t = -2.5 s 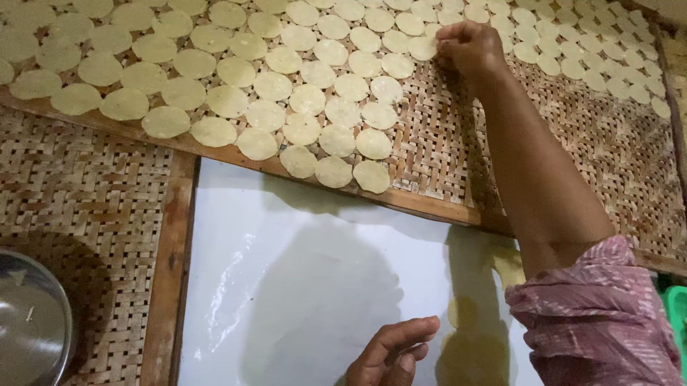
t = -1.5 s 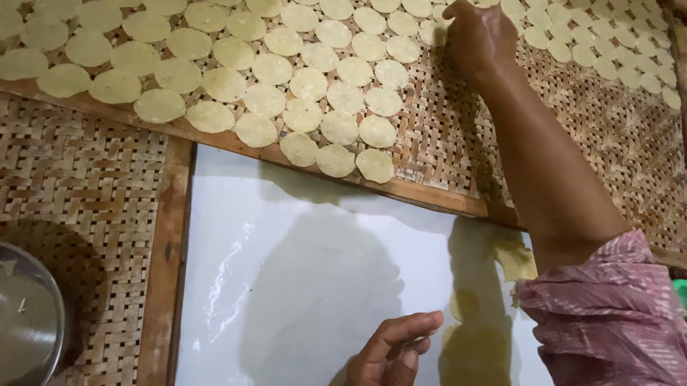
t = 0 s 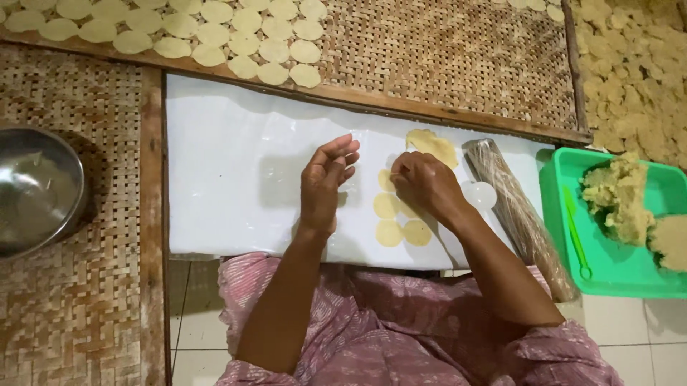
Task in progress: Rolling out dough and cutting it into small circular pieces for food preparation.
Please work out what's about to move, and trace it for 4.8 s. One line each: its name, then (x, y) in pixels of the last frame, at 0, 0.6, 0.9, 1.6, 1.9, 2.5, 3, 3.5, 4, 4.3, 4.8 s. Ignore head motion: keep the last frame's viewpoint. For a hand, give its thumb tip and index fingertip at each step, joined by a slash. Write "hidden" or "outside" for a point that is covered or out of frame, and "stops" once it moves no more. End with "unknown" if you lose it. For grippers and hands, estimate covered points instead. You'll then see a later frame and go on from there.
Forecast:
thin round dough disc: (388, 180) (365, 169) (360, 159) (391, 85) outside outside outside outside outside outside outside
left hand: (342, 159)/(349, 140) (358, 163)/(353, 149) (356, 160)/(348, 130) (366, 172)/(350, 131) (360, 163)/(351, 129) (362, 161)/(358, 127) (362, 161)/(360, 127) (362, 163)/(360, 128) (365, 166)/(362, 132) (364, 166)/(362, 131) (361, 159)/(359, 128)
right hand: (396, 178)/(397, 173) (380, 185)/(376, 177) (401, 148)/(391, 135) (418, 89)/(409, 75) outside outside outside outside outside outside outside

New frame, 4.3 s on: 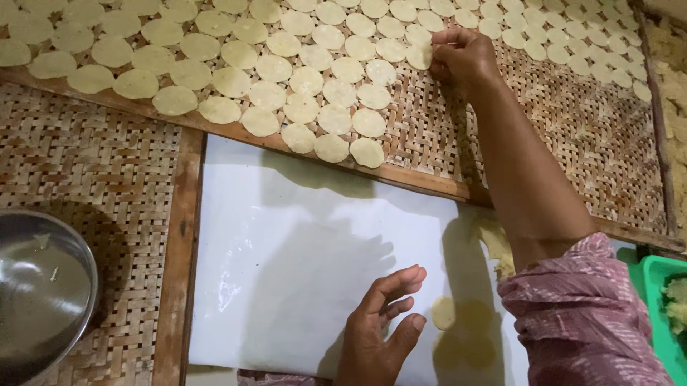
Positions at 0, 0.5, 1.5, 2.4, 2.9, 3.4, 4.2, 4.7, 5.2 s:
thin round dough disc: (420, 56) (415, 63) hidden hidden hidden (408, 89) stops
thin round dough disc: (474, 315) (474, 315) (474, 315) (449, 348) (462, 341) (439, 339) (449, 267) (397, 108) (400, 106)
left hand: (419, 321)/(414, 273) (416, 312)/(410, 270) (380, 308)/(383, 295) (397, 328)/(394, 310) (399, 327)/(403, 313) (406, 337)/(420, 312) (397, 343)/(402, 308) (402, 337)/(410, 304) (403, 333)/(411, 302)
right hand: (437, 49)/(435, 41) (429, 56)/(427, 50) (484, 354)/(477, 344) (456, 363)/(450, 339) (481, 345)/(473, 325) (479, 345)/(465, 324) (465, 272)/(457, 252) (413, 105)/(412, 93) (420, 107)/(419, 97)

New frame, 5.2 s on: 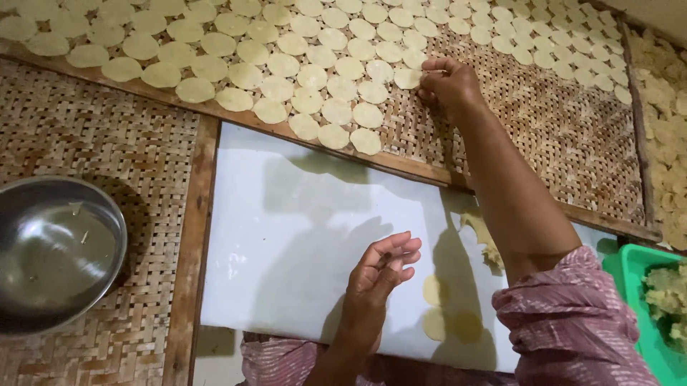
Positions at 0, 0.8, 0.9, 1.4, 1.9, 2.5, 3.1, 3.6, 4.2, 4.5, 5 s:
thin round dough disc: (407, 78) (407, 72) (407, 75) (409, 79) (394, 114) stops
thin round dough disc: (466, 327) (466, 327) (466, 327) (466, 327) (466, 327) (466, 327) (444, 340) (447, 335) (445, 318) (435, 313) (447, 261)
left hand: (399, 259)/(408, 237) (402, 264)/(411, 240) (402, 266)/(411, 242) (404, 267)/(412, 245) (398, 264)/(406, 243) (376, 263)/(369, 258) (376, 260)/(374, 248) (382, 269)/(381, 255) (418, 300)/(428, 282) (415, 298)/(418, 276) (401, 289)/(402, 260)
right hand: (425, 78)/(425, 69) (426, 73)/(424, 63) (427, 76)/(426, 64) (432, 77)/(427, 68) (431, 81)/(420, 64) (466, 285)/(472, 283) (432, 347)/(440, 334) (453, 333)/(448, 302) (473, 314)/(466, 286) (466, 302)/(457, 279) (454, 251)/(451, 233)

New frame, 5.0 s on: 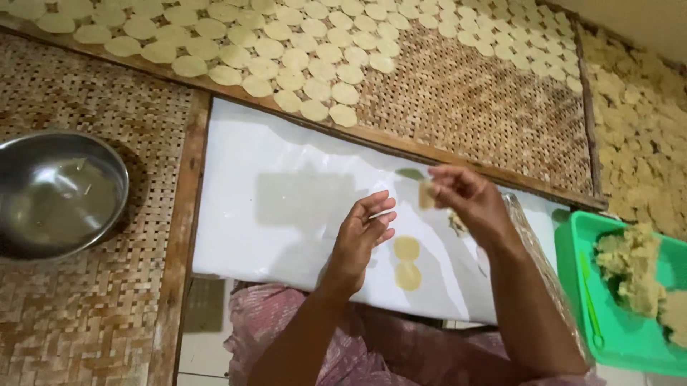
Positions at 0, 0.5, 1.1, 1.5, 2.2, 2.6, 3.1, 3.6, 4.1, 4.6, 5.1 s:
thin round dough disc: (427, 194) (370, 53) (379, 55) (376, 42) (368, 36) (372, 53) (371, 53) (349, 88) stops
thin round dough disc: (406, 249) (406, 249) (406, 249) (406, 249) (406, 249) (406, 249) (406, 249) (406, 249) (406, 249) (384, 247) (405, 242)
left hand: (386, 219)/(388, 197) (377, 208)/(382, 187) (382, 207)/(387, 187) (383, 205)/(389, 185) (383, 210)/(389, 189) (383, 210)/(390, 191) (384, 211)/(390, 191) (377, 203)/(381, 184) (342, 200)/(344, 180) (347, 202)/(349, 183) (366, 213)/(368, 198)
right hand: (434, 189)/(432, 175) (388, 57)/(386, 45) (400, 61)/(399, 55) (402, 45)/(399, 38) (396, 39)/(393, 29) (402, 62)/(398, 54) (402, 57)/(395, 54) (403, 69)/(399, 55) (409, 221)/(416, 216) (376, 250)/(390, 239) (420, 238)/(419, 228)

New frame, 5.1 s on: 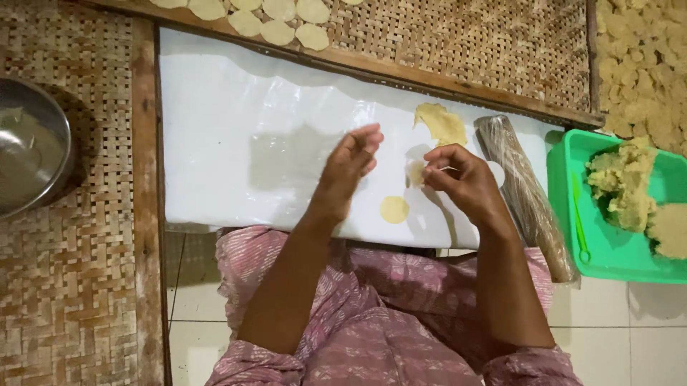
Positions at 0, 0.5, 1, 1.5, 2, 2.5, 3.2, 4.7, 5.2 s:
thin round dough disc: (416, 174) (406, 161) (391, 153) (372, 4) outside outside outside (350, 17) (350, 17)
left hand: (372, 144)/(375, 128) (380, 147)/(393, 135) (377, 151)/(387, 135) (352, 140)/(357, 118) (357, 135)/(365, 113) (356, 138)/(365, 116) (352, 137)/(363, 116) (329, 133)/(333, 114) (335, 139)/(338, 118)
right hand: (429, 173)/(429, 162) (435, 158)/(432, 152) (418, 150)/(416, 132) (391, 12)/outside outside outside outside (401, 209)/(403, 206) (389, 225)/(393, 215)

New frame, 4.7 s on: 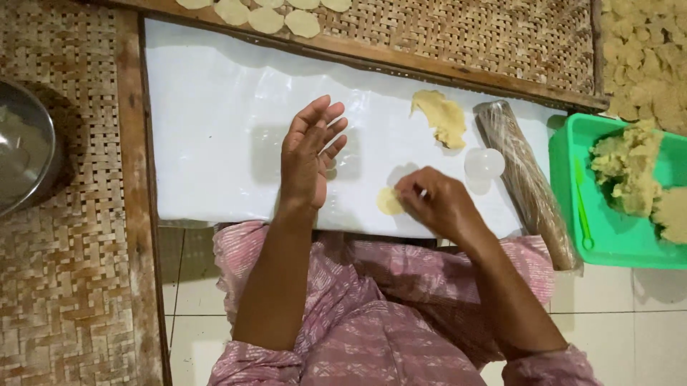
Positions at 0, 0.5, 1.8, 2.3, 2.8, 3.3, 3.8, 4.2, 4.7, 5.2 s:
thin round dough disc: (391, 200) (390, 200) (389, 149) (386, 88) (347, 20) (348, 28) (347, 29) (346, 33) (352, 38) (352, 38)
left hand: (322, 122)/(326, 102) (328, 127)/(331, 106) (363, 144)/(375, 132) (336, 136)/(340, 115) (335, 130)/(344, 108) (338, 134)/(345, 114) (337, 134)/(344, 114) (335, 134)/(343, 114) (333, 136)/(337, 115) (339, 136)/(343, 117)
right hand: (399, 198)/(401, 194) (386, 214)/(391, 204) (415, 151)/(413, 131) (400, 79)/(399, 62) (365, 19)/(365, 7) (365, 22)/(367, 14) (364, 25)/(366, 17) (361, 29)/(365, 27) (438, 60)/(436, 65) (458, 161)/(456, 142)

